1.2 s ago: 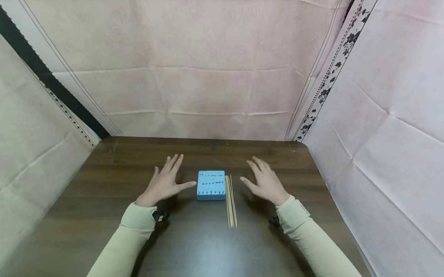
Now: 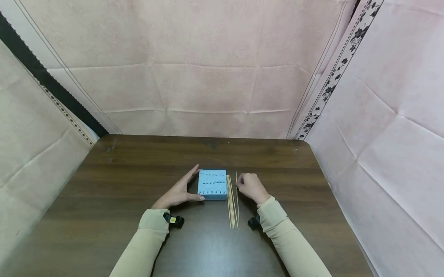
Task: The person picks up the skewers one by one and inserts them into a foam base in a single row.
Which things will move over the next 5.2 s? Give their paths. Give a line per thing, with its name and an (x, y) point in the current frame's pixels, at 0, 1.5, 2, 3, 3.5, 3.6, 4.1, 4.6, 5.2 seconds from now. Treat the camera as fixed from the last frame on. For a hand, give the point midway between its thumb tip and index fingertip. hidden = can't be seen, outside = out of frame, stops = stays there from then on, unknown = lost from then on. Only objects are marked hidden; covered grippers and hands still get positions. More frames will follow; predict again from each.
thin wooden skewer: (237, 199) (234, 167) (212, 164) (201, 174) (201, 176) stops
right hand: (236, 185) (230, 160) (210, 162) (199, 170) (198, 173) (197, 174) (197, 177) (198, 178) (216, 179)

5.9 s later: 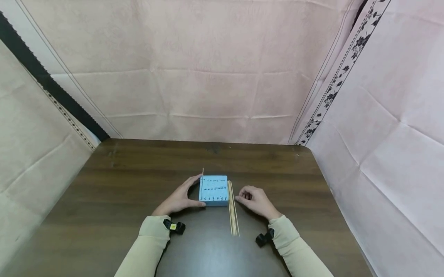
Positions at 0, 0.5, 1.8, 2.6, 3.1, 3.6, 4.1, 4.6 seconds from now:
thin wooden skewer: (235, 208) (235, 208) (244, 201) (250, 190) (242, 178) (225, 169) (213, 174) (213, 177)
right hand: (236, 199) (235, 201) (241, 195) (248, 189) (240, 176) (222, 172) (211, 176) (210, 177)

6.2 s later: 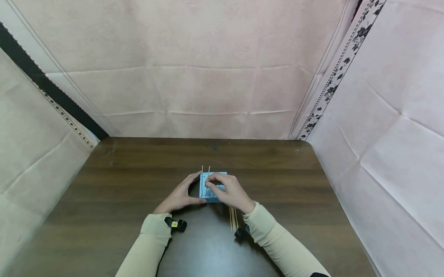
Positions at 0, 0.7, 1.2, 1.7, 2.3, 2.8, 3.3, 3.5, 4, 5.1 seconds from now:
thin wooden skewer: hidden hidden (234, 205) (234, 205) (235, 203) (238, 201) (251, 189) (251, 188) (251, 187) (242, 177)
right hand: (205, 185) (221, 180) (238, 187) (233, 197) (232, 198) (235, 195) (248, 187) (250, 188) (250, 186) (240, 177)

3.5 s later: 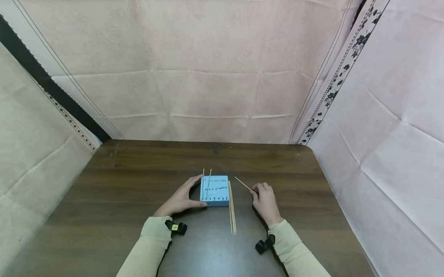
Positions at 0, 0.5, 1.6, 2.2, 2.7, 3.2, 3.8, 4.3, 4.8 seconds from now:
thin wooden skewer: (253, 192) (253, 191) (244, 180) (230, 174) (219, 179) (216, 179) (216, 179) (217, 177) (215, 181)
right hand: (251, 191) (251, 189) (242, 180) (228, 177) (217, 181) (214, 182) (214, 180) (214, 180) (212, 183)

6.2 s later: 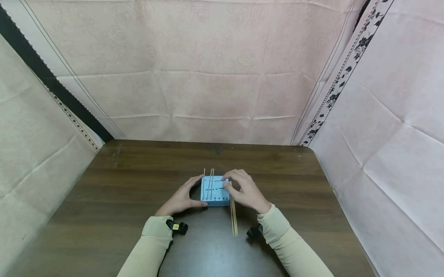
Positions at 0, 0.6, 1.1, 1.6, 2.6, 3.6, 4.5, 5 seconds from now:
thin wooden skewer: hidden (234, 208) (235, 207) (236, 206) (255, 192) (256, 184) (245, 178) (231, 173)
right hand: (222, 183) (237, 194) (233, 199) (235, 199) (250, 188) (253, 183) (242, 176) (228, 176)

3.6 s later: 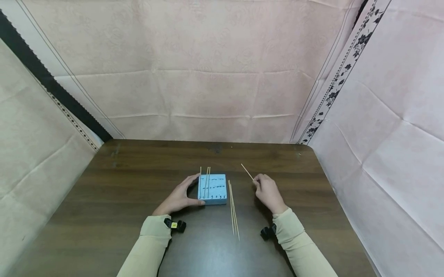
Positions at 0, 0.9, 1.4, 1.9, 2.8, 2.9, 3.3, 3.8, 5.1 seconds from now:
thin wooden skewer: (255, 182) (245, 177) (230, 172) (218, 178) (218, 175) (218, 175) (214, 180) stops
right hand: (253, 182) (242, 175) (227, 175) (215, 179) (216, 176) (216, 175) (212, 182) (211, 187) (212, 188)

